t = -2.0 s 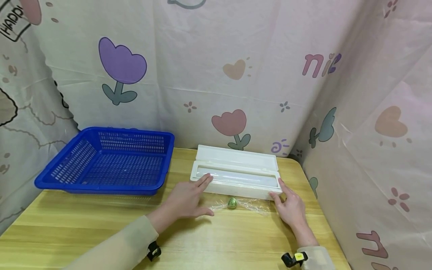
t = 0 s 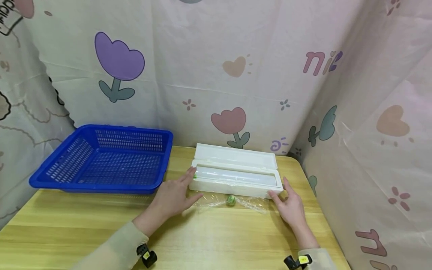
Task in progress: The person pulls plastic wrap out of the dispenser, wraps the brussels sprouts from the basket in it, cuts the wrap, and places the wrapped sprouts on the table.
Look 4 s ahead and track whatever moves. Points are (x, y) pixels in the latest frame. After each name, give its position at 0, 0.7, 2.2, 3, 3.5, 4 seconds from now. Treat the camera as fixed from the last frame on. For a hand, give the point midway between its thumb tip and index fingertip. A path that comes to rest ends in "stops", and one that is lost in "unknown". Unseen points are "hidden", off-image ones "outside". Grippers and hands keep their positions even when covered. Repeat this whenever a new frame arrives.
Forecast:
right hand: (274, 186) (272, 197) (267, 199) (266, 196) (266, 196) (267, 203)

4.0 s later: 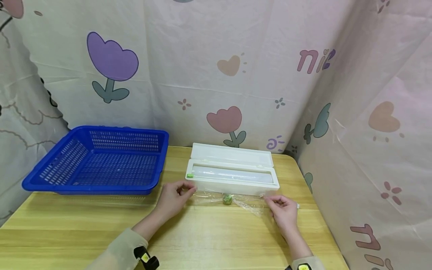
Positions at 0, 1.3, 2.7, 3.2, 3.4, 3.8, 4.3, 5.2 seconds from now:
clear plastic wrap sheet: (229, 200) (228, 207) (228, 210) (227, 210) (227, 211) (228, 209) stops
left hand: (191, 190) (185, 209) (193, 207) (213, 206) (221, 208) stops
right hand: (263, 201) (261, 216) (257, 210) (236, 208) (228, 209) (225, 209) (224, 205) (223, 208)

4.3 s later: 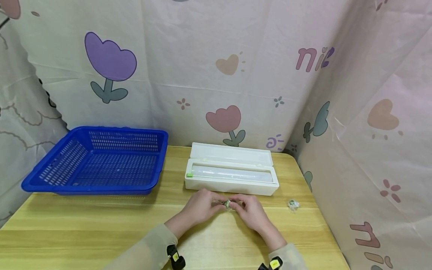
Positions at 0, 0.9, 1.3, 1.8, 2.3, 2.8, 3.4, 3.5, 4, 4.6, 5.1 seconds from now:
green brussels sprout: (227, 204) (227, 204) (226, 205) (225, 204) (226, 204) (225, 208) (225, 211) stops
clear plastic wrap sheet: (227, 206) (227, 206) (226, 206) (225, 205) (226, 205) (225, 210) (226, 221) (226, 221) (221, 222) (217, 222) (221, 204)
left hand: (224, 206) (223, 206) (222, 208) (221, 206) (221, 206) (220, 211) (219, 213) (219, 213) (222, 215) stops
right hand: (224, 204) (222, 207) (222, 207) (220, 208) (221, 207) (223, 209) (222, 213) (222, 214) (221, 214) (219, 225) (222, 217)

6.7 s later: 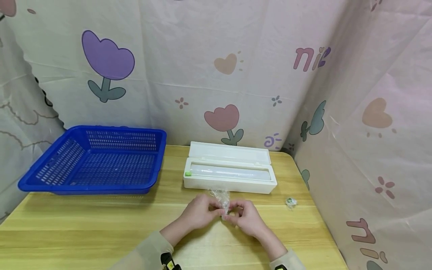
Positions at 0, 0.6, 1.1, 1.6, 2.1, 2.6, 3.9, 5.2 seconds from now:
green brussels sprout: (225, 214) (225, 214) (225, 215) (226, 216) (226, 218) (226, 220) (224, 223) (222, 220)
clear plastic wrap sheet: (223, 203) (225, 203) (223, 203) (224, 206) (225, 207) (225, 210) (223, 216) (222, 217)
left hand: (221, 215) (221, 215) (220, 215) (222, 217) (222, 217) (221, 221) (221, 225) (220, 220)
right hand: (220, 217) (221, 215) (220, 215) (221, 219) (223, 218) (222, 218) (221, 226) (216, 225)

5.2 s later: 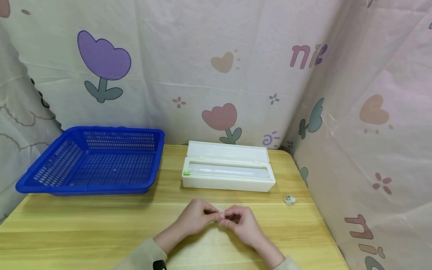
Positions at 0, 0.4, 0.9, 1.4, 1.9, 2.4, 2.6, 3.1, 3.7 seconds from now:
clear plastic wrap sheet: (221, 215) (220, 216) (219, 215) (219, 218) (220, 221) (218, 221) (218, 222) (219, 224) (222, 218)
left hand: (219, 219) (218, 220) (217, 219) (218, 220) (217, 221) (215, 224) (215, 226) (215, 227) (218, 221)

